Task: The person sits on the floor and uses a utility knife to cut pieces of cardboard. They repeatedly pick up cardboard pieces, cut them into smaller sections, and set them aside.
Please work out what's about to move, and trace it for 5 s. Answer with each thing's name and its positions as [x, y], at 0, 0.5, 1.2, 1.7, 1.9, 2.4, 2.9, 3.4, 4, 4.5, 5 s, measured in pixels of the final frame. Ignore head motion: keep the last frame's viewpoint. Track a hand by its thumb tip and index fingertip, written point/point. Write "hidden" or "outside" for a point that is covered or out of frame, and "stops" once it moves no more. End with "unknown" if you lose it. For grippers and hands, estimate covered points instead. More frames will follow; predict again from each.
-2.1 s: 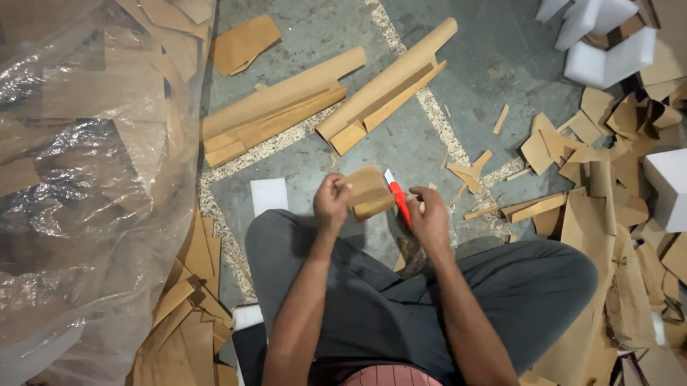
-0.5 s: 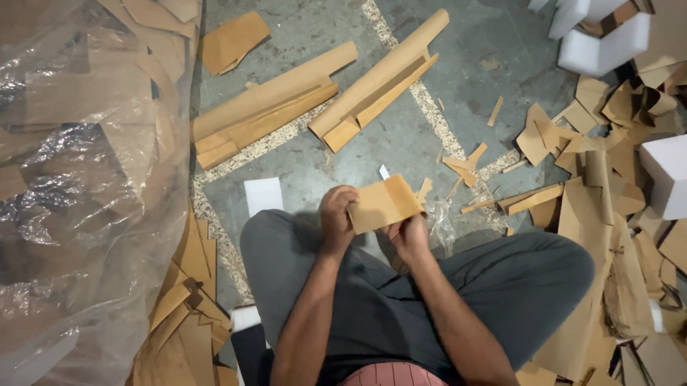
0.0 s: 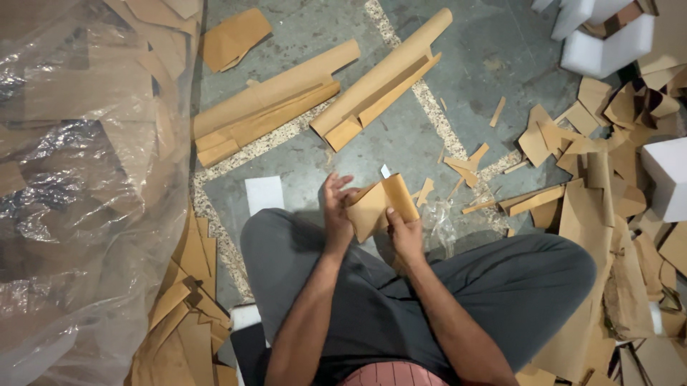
small folded cardboard piece: [381, 206] [388, 200] [396, 196] [394, 193] [391, 189] [392, 190] [391, 195] [372, 191] [369, 191] [370, 190] [387, 207]
left hand: [351, 197]/[347, 180] [367, 215]/[376, 197] [366, 211]/[370, 176] [365, 200]/[368, 179] [375, 203]/[378, 201] [370, 202]/[374, 208] [366, 200]/[375, 197] [362, 200]/[374, 198] [364, 197]/[380, 193] [358, 197]/[375, 198] [374, 202]/[374, 206]
right hand: [389, 209]/[389, 201] [406, 207]/[407, 186] [420, 197]/[408, 186] [422, 196]/[405, 188] [424, 197]/[404, 189] [405, 201]/[400, 198] [396, 208]/[398, 198] [376, 222]/[380, 186] [363, 231]/[368, 192] [370, 227]/[373, 191] [411, 188]/[406, 199]

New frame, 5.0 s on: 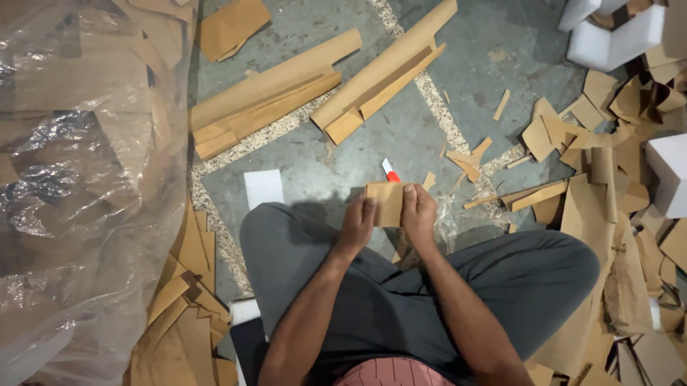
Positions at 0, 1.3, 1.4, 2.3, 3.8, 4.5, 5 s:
small folded cardboard piece: [386, 204] [385, 206] [381, 202] [375, 193] [400, 202] [396, 192] [380, 191]
left hand: [373, 199]/[373, 203] [369, 194]/[368, 194] [365, 191]/[365, 192] [352, 183]/[355, 185] [383, 204]/[374, 213] [387, 206]/[376, 185] [363, 194]/[361, 189]
right hand: [410, 185]/[405, 195] [404, 188]/[400, 199] [399, 190]/[398, 205] [396, 200]/[396, 210] [426, 186]/[418, 196] [423, 194]/[417, 188] [406, 195]/[399, 198]

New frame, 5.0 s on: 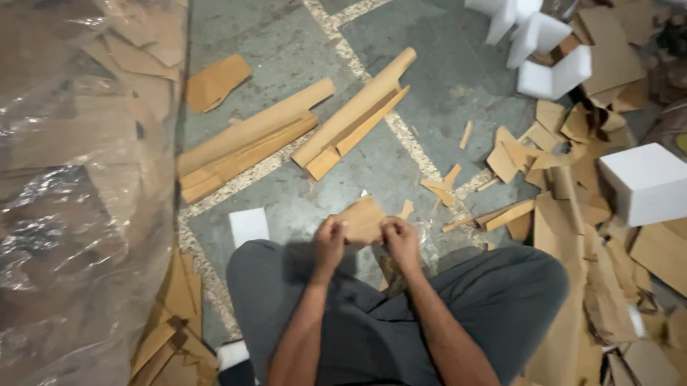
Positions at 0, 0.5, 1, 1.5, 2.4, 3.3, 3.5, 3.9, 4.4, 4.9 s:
small folded cardboard piece: [361, 221] [443, 169] hidden hidden hidden hidden hidden hidden hidden hidden
red utility knife: [383, 206] [383, 206] [383, 206] [383, 206] [350, 218] [382, 216] [376, 217] [391, 207] stops
long curled cardboard sheet: [355, 116] [355, 116] [355, 116] [355, 116] [335, 154] [335, 216] [327, 229] [323, 235] [330, 224] [331, 222]
left hand: [344, 225]/[343, 220] [335, 220]/[339, 214] [344, 227]/[344, 220] [322, 199]/[312, 187] [285, 200]/[287, 200] [336, 213]/[341, 199] [331, 233]/[338, 209] [336, 244]/[343, 221] [335, 241]/[339, 214] [336, 244]/[337, 224]
right hand: [385, 223]/[379, 226] [467, 180]/[465, 179] [487, 192]/[492, 179] [386, 235]/[383, 218] [362, 237]/[364, 223] [387, 230]/[387, 222] [379, 232]/[379, 224] [390, 216]/[393, 205] [406, 205]/[398, 208] [408, 195]/[400, 207]

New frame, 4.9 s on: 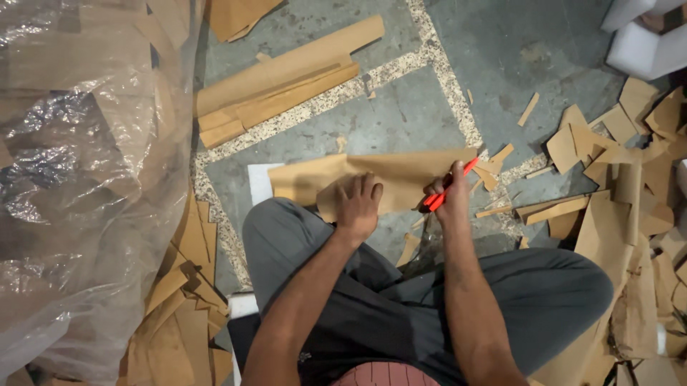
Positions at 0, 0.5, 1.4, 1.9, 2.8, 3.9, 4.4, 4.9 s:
red utility knife: [451, 183] [474, 167] [438, 160] [382, 159] [423, 188] [407, 192] [423, 183] [397, 170]
long curled cardboard sheet: [370, 180] [374, 192] [373, 190] [382, 201] [359, 175] [364, 177] stops
left hand: [373, 204]/[377, 183] [372, 210]/[378, 197] [377, 200]/[381, 185] [383, 214]/[391, 193] [359, 208]/[369, 159] [368, 210]/[370, 153] stops
right hand: [463, 162]/[450, 173] [469, 145]/[444, 160] [443, 166]/[442, 157] [383, 169]/[378, 160] [417, 201]/[417, 182] [401, 211]/[406, 182] [409, 197]/[424, 175] [391, 194]/[394, 163]

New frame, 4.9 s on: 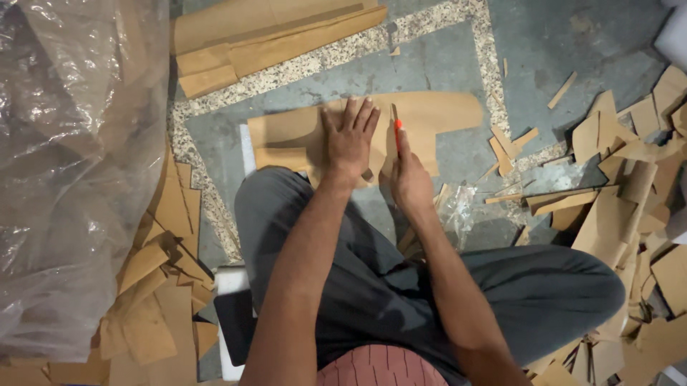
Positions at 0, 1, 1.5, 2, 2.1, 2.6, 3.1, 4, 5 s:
red utility knife: [398, 130] [390, 119] [394, 132] [396, 146] [397, 151] [399, 168] [402, 191] [430, 202] [430, 202]
left hand: [366, 174]/[376, 109] [364, 172]/[377, 106] [369, 160]/[379, 101] [368, 175]/[381, 104] [368, 174]/[381, 104] [366, 170]/[380, 102] [367, 168]/[379, 101] [378, 157]/[381, 141] [376, 188]/[377, 143]
right hand: [396, 161]/[404, 126] [394, 154]/[397, 115] [398, 169]/[400, 132] [401, 185]/[405, 146] [401, 187]/[404, 149] [401, 207]/[406, 169] [403, 227]/[408, 188] [440, 162]/[457, 142] [430, 123]/[431, 136]

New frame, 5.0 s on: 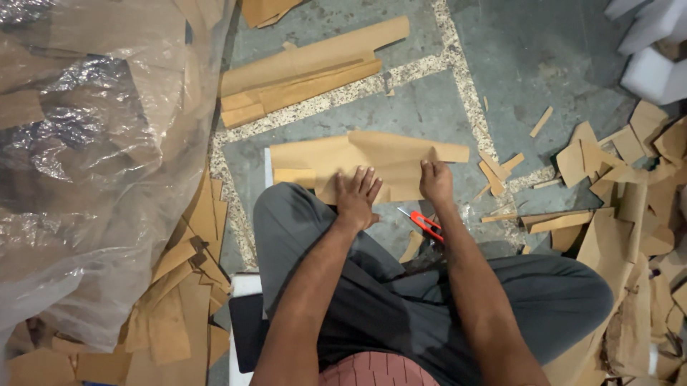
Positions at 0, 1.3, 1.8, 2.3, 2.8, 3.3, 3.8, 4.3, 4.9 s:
long curled cardboard sheet: [367, 164] [364, 161] [329, 164] [363, 162] [362, 164] [332, 171] [333, 171] [333, 158] [332, 159]
short cardboard piece with rounded tab: hidden hidden hidden hidden hidden [420, 155] [423, 157] [443, 149] [418, 184]
left hand: [381, 218]/[380, 179] [378, 185]/[378, 145] [368, 191]/[366, 152] [376, 190]/[375, 140] [373, 191]/[377, 136] [373, 191]/[375, 135] [376, 190]/[376, 134] [378, 178]/[379, 132] [392, 201]/[401, 187]
right hand: [424, 162]/[427, 173] [423, 152]/[418, 148] [363, 167]/[368, 147] [423, 153]/[416, 159] [428, 148]/[429, 145] [429, 150]/[427, 150] [426, 159]/[423, 169] [444, 156]/[441, 160] [449, 182]/[433, 181]

